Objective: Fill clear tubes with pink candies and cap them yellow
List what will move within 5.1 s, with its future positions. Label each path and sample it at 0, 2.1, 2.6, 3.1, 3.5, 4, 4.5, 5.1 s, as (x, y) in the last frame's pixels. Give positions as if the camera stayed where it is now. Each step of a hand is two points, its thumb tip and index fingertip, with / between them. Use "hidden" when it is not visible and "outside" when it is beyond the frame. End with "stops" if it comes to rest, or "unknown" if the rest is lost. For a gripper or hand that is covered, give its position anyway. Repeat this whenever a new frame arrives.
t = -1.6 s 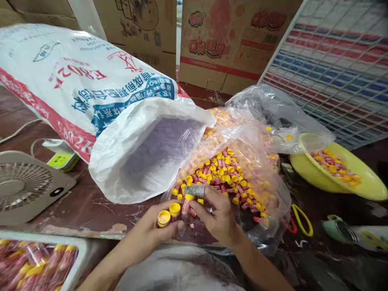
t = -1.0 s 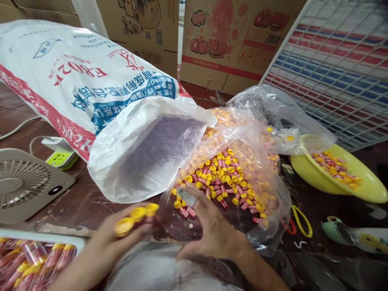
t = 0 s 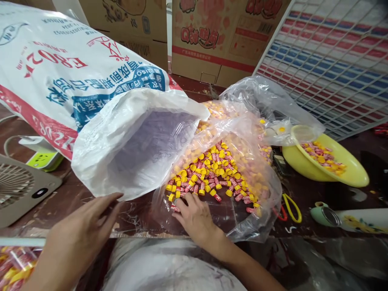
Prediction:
yellow-capped candy tubes: hidden hidden hidden (200, 188) (179, 200) (152, 158) (159, 146) (155, 195)
right hand: (175, 215)/(178, 209) (285, 159)/(278, 158) (214, 196)/(210, 194) (203, 188)/(203, 179) (175, 216)/(177, 191) (193, 199)/(203, 176) (213, 194)/(207, 191) (202, 185)/(200, 178)

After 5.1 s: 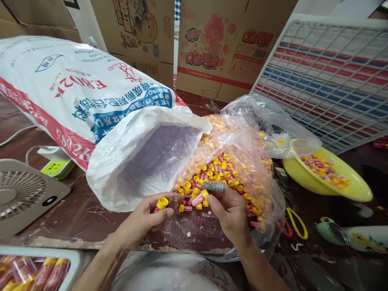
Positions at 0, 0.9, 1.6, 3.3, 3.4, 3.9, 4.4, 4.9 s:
yellow-capped candy tubes: (161, 205) (156, 190) (161, 211) hidden hidden hidden hidden hidden
yellow-capped candy tubes: hidden hidden hidden hidden hidden (196, 201) (186, 214) (165, 189)
left hand: (177, 210)/(181, 202) (166, 196)/(166, 193) (175, 214)/(174, 207) unknown
right hand: (206, 196)/(204, 189) (196, 215)/(205, 189) (213, 199)/(210, 204) (202, 210)/(197, 207) (203, 207)/(198, 206) (200, 209)/(200, 198) (183, 233)/(185, 208) (182, 222)/(191, 194)

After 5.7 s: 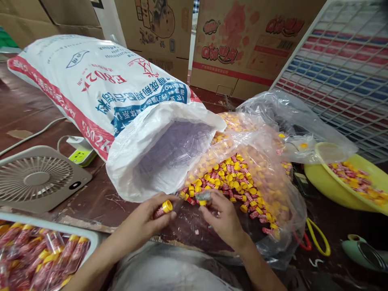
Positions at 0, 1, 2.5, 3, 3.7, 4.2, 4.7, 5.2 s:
yellow-capped candy tubes: (164, 209) (179, 185) (180, 209) outside hidden hidden hidden hidden
yellow-capped candy tubes: hidden hidden hidden hidden hidden hidden (199, 193) (191, 208)
left hand: (176, 211)/(180, 203) (190, 190)/(184, 194) (192, 217)/(191, 218) outside (136, 202)/(141, 198) (161, 168)/(165, 166) (185, 208)/(186, 201) (199, 217)/(197, 211)
right hand: (202, 205)/(201, 205) (194, 219)/(207, 186) (172, 232)/(187, 207) unknown

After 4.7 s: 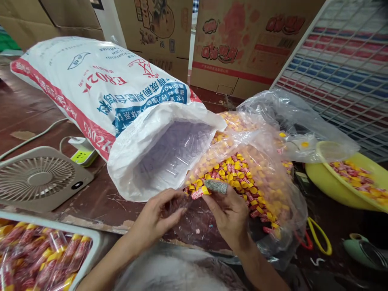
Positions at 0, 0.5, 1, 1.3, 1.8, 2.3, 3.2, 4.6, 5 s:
yellow-capped candy tubes: (200, 192) (192, 208) (172, 175) (165, 176) (190, 201) (177, 177) (187, 209) hidden hidden
left hand: (186, 207)/(187, 200) (200, 217)/(198, 210) (172, 177)/(172, 175) (166, 180)/(167, 177) (198, 210)/(202, 201) (184, 182)/(183, 183) (200, 217)/(198, 215) outside (163, 182)/(171, 182)
right hand: (206, 196)/(207, 190) (177, 230)/(189, 201) (203, 195)/(197, 194) (203, 193)/(206, 195) (194, 209)/(196, 195) (199, 207)/(209, 186) (213, 194)/(214, 189) (209, 206)/(211, 203) (202, 192)/(200, 188)

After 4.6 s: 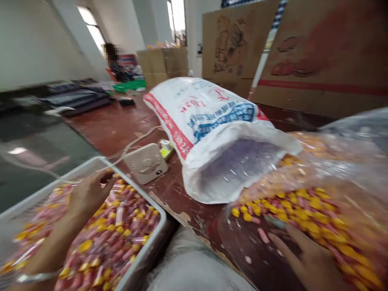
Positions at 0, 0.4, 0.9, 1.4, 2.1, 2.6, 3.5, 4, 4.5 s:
yellow-capped candy tubes: hidden hidden (267, 212) (253, 218) (239, 177) (233, 226) (240, 192) (237, 177) (224, 183)
left hand: (116, 178)/(115, 175) (219, 188)/(225, 191) (228, 194)/(227, 189) (263, 228)/(259, 224) (237, 177)/(239, 179) (245, 235)/(245, 227) (249, 202)/(247, 201) (233, 178)/(234, 177) (217, 184)/(221, 183)
right hand: (271, 233)/(271, 232) (260, 215)/(256, 209) (272, 218)/(274, 217) (239, 238)/(251, 215) (283, 232)/(285, 230) (282, 224)/(290, 233) (259, 235)/(273, 214) (257, 224)/(257, 226) (258, 217)/(258, 216)

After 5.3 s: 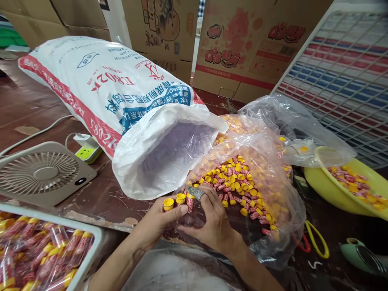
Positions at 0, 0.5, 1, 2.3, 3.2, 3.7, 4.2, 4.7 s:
yellow-capped candy tubes: (180, 202) outside hidden hidden hidden hidden hidden hidden
yellow-capped candy tubes: hidden hidden hidden (210, 203) (205, 212) (192, 187) (165, 155) (182, 206)
left hand: (190, 207)/(191, 206) (9, 227)/(10, 228) outside (204, 218)/(205, 211) (214, 220)/(211, 221) (198, 190)/(200, 187) (163, 157)/(165, 163) (198, 213)/(199, 209)

